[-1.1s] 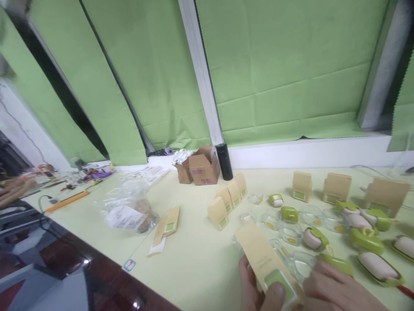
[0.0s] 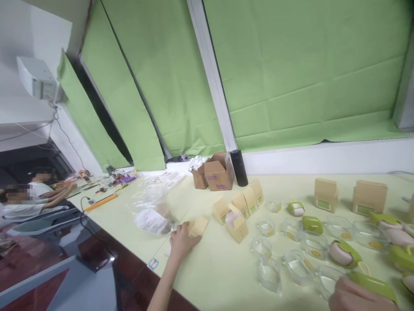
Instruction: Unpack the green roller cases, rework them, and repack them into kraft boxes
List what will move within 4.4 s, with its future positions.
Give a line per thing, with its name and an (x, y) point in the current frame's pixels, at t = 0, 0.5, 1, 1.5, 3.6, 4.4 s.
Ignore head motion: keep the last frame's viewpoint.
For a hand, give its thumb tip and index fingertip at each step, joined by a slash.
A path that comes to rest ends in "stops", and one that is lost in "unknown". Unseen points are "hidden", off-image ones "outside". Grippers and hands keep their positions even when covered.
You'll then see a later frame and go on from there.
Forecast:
kraft box with green label: (195, 228) (196, 227) (299, 247) (330, 242) outside outside
green roller case top: (371, 288) (371, 288) (371, 288) hidden (364, 257) (365, 225)
clear plastic case cover: (331, 282) (331, 282) (331, 282) (331, 282) (331, 282) (331, 234)
left hand: (196, 233)/(189, 224) (198, 240)/(191, 221) (297, 248)/(297, 231) (317, 235)/(312, 229) (317, 308)/(299, 267) (326, 232)/(330, 219)

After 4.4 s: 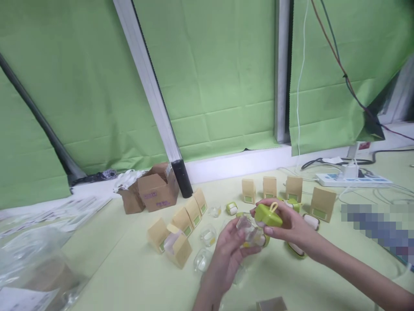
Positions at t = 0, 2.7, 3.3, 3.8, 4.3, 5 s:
kraft box with green label: (272, 305) outside outside (168, 294) stops
green roller case top: (262, 239) (262, 239) (262, 239) (263, 238) (269, 235) (278, 293)
clear plastic case cover: (236, 268) (236, 268) (236, 268) (236, 268) (236, 261) outside
right hand: (262, 229)/(255, 204) outside/(255, 290) (261, 301)/(253, 280) (264, 246)/(259, 228) (269, 245)/(265, 228) outside/(262, 282)

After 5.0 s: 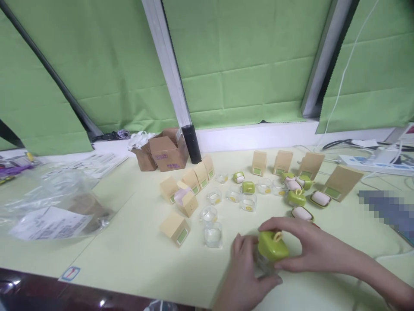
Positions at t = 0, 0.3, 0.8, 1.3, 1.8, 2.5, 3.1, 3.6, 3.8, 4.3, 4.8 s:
kraft box with green label: (186, 202) (186, 202) (186, 202) (186, 202) (186, 202) (186, 202) (186, 202) (187, 185) (194, 192) (249, 247) (264, 251)
green roller case top: (273, 245) (273, 257) (273, 256) (270, 256) (272, 255) (269, 260) (274, 256) (293, 229) (286, 235) (285, 242) (289, 292)
clear plastic case cover: (266, 259) (266, 266) (268, 266) (266, 267) (267, 267) (265, 269) (274, 256) (284, 242) (280, 245) (276, 265) (270, 296)
left hand: (279, 288)/(263, 245) (282, 285)/(264, 244) (282, 286)/(266, 245) (281, 283)/(261, 245) (281, 283)/(260, 245) (281, 286)/(265, 243) (178, 205)/(176, 188) (191, 195)/(185, 181) (205, 201)/(185, 180) (256, 265)/(237, 235) (271, 283)/(255, 250)
right hand: (281, 264)/(261, 235) (281, 281)/(258, 251) (281, 272)/(257, 246) (273, 273)/(254, 243) (274, 270)/(259, 245) (274, 276)/(254, 244) (276, 281)/(260, 248) (290, 233)/(270, 217) (285, 252)/(273, 223) (283, 257)/(271, 230) outside/(271, 260)

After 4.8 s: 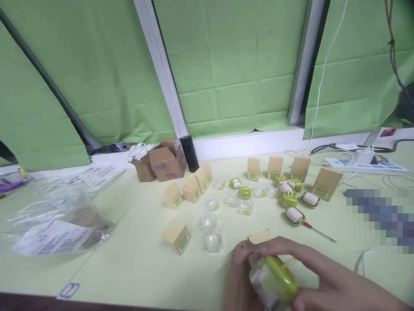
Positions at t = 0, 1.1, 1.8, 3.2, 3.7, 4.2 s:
kraft box with green label: (262, 251) (257, 256) (255, 256) hidden (147, 246) (147, 246)
clear plastic case cover: (245, 208) (245, 208) (245, 208) (245, 208) (246, 248) hidden
left hand: (269, 280)/(253, 250) (263, 275)/(242, 252) (264, 277)/(244, 245) unknown
right hand: (292, 303)/(265, 252) (267, 261)/(257, 251) (269, 261)/(260, 254) (251, 212)/(247, 207) (266, 263)/(245, 255) (243, 197)/(240, 190)

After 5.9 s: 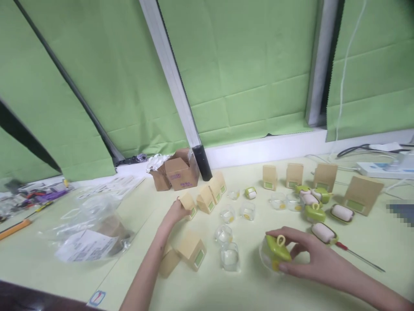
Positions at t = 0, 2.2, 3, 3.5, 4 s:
kraft box with green label: hidden (245, 254) (182, 212) stops
kraft box with green label: (206, 200) (206, 200) (204, 196) (222, 219) (246, 253)
clear plastic case cover: (230, 257) hidden (237, 252) (277, 255) (277, 255)
right hand: (280, 264)/(266, 237) (270, 229)/(262, 224) (244, 267)/(249, 263) (314, 225)/(311, 221) (327, 240)/(317, 221)

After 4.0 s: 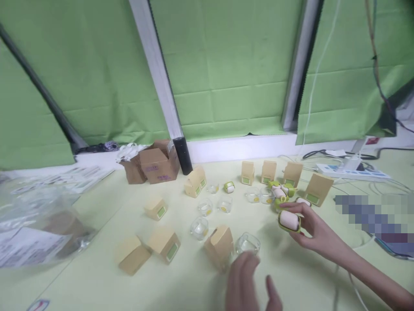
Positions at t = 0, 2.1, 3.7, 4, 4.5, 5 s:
kraft box with green label: (220, 246) (259, 271) hidden (170, 200) (172, 205) (172, 205)
green roller case top: (290, 221) (260, 261) hidden hidden hidden hidden
clear plastic case cover: (224, 206) (224, 206) (224, 206) (224, 206) (235, 234) (262, 260)
right hand: (290, 229)/(283, 213) (265, 274)/(243, 243) (250, 213)/(243, 207) (243, 191)/(242, 188) (241, 245)/(232, 230) (294, 206)/(287, 194)

